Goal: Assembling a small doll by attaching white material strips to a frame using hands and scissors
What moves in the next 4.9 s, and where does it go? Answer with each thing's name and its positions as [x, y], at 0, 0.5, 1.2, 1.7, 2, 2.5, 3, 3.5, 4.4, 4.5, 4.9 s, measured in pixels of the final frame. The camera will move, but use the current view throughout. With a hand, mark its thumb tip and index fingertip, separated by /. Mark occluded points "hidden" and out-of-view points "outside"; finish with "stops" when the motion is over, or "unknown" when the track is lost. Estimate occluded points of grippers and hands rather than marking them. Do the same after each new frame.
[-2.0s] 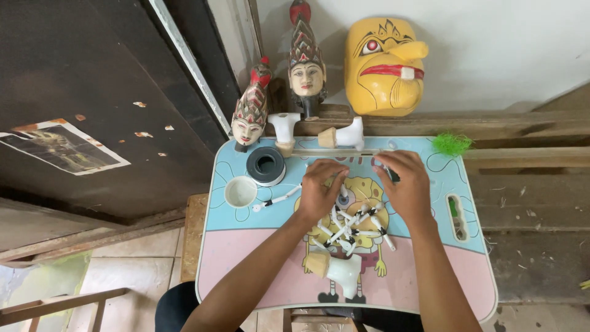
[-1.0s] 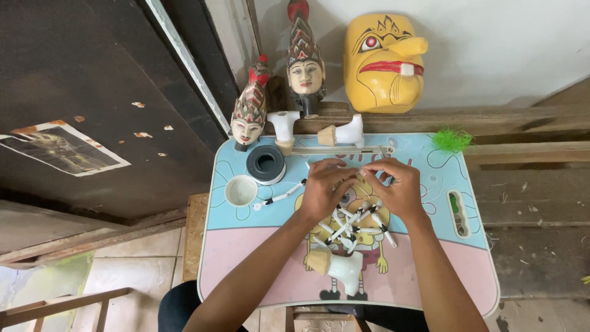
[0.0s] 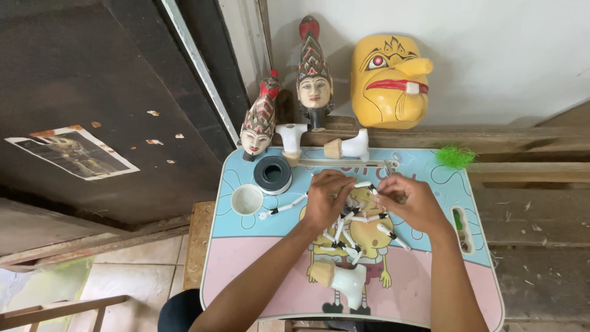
white jointed doll arm with black bands: [370, 186] [373, 186] [383, 181] [380, 181] [372, 179] [365, 182] [363, 183] [362, 183] [380, 186] [381, 186] [392, 182]
left hand: [353, 182]/[355, 179] [354, 184]/[357, 181] [357, 186]/[362, 185] [357, 188]/[360, 182] [356, 185]/[358, 183] [354, 184]/[357, 182] [355, 185]/[356, 184] [355, 186]/[356, 185] [356, 184]/[358, 183] [357, 185]/[358, 183] [340, 172]/[344, 169]
right hand: [375, 201]/[377, 190] [376, 195]/[373, 184] [371, 184]/[366, 181] [370, 183]/[367, 183] [375, 180]/[359, 179] [365, 185]/[357, 175] [364, 185]/[356, 174] [363, 187]/[356, 175] [361, 183]/[358, 183] [362, 184]/[359, 184] [374, 182]/[372, 183]

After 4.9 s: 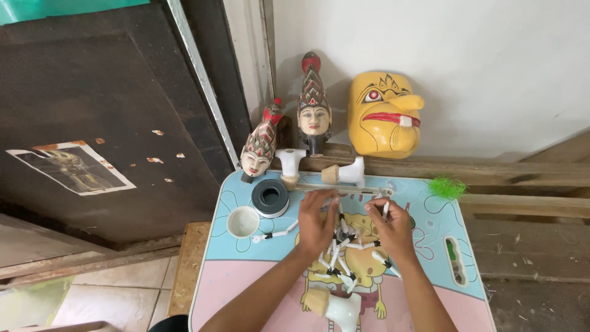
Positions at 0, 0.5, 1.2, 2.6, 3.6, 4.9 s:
white jointed doll arm with black bands: [385, 210] [377, 214] [377, 217] [356, 216] [359, 223] [353, 219]
short piece of thin thread: [359, 202] [355, 209] [352, 207] [350, 209] [349, 211] [355, 214]
left hand: [335, 198]/[338, 195] [351, 213]/[354, 212] [348, 211]/[350, 210] [348, 211]/[347, 211] [351, 213]/[348, 215] [352, 214]/[351, 209]
right hand: [368, 210]/[366, 210] [358, 212]/[356, 211] [353, 214]/[354, 207] [358, 215]/[358, 213] [355, 218]/[352, 210] [363, 209]/[360, 207]

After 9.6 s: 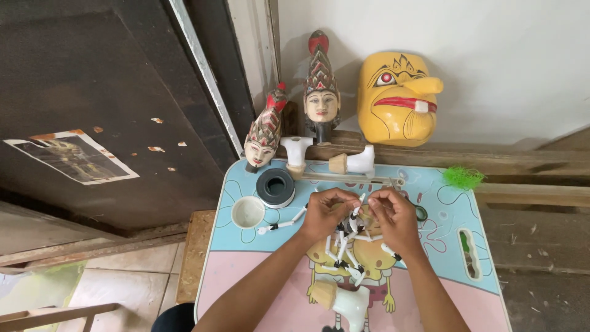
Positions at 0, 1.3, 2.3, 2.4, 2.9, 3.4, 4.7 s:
short piece of thin thread: [365, 203] [358, 201] [366, 193] [365, 194] [363, 195] [369, 204] [371, 192]
left hand: [361, 203]/[359, 200] [353, 195]/[350, 192] [356, 195]/[353, 193] [354, 194]/[352, 192] [353, 195]/[349, 192] [363, 206]/[361, 203] [353, 194]/[351, 197]
right hand: [372, 198]/[369, 202] [361, 215]/[364, 211] [380, 194]/[381, 190] [376, 196]/[376, 192] [374, 201]/[373, 196] [372, 204]/[375, 189] [385, 195]/[381, 192]

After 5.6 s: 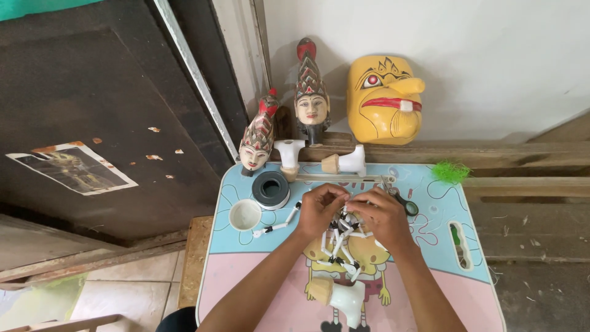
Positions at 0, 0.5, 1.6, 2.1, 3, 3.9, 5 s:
white jointed doll arm with black bands: [344, 211] [344, 212] [342, 212] [341, 214] [352, 221] [350, 218] [347, 217]
left hand: [349, 198]/[345, 196] [348, 197]/[346, 196] [348, 199]/[346, 195] [353, 199]/[350, 198] [357, 207]/[354, 204] [355, 206]/[356, 195] [352, 199]/[352, 196]
right hand: [354, 202]/[346, 208] [352, 206]/[347, 208] [357, 198]/[353, 199] [357, 199]/[355, 198] stops

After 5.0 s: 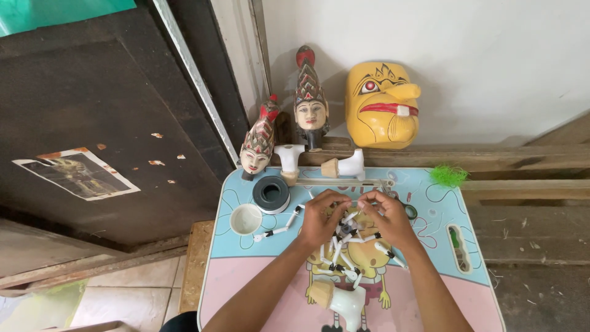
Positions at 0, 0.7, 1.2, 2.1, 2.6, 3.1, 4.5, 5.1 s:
left hand: [351, 202]/[352, 199] [353, 205]/[352, 192] [351, 202]/[352, 198] [344, 197]/[345, 197] [351, 204]/[354, 202] [337, 194]/[340, 195] [348, 200]/[351, 198] [348, 201]/[351, 196]

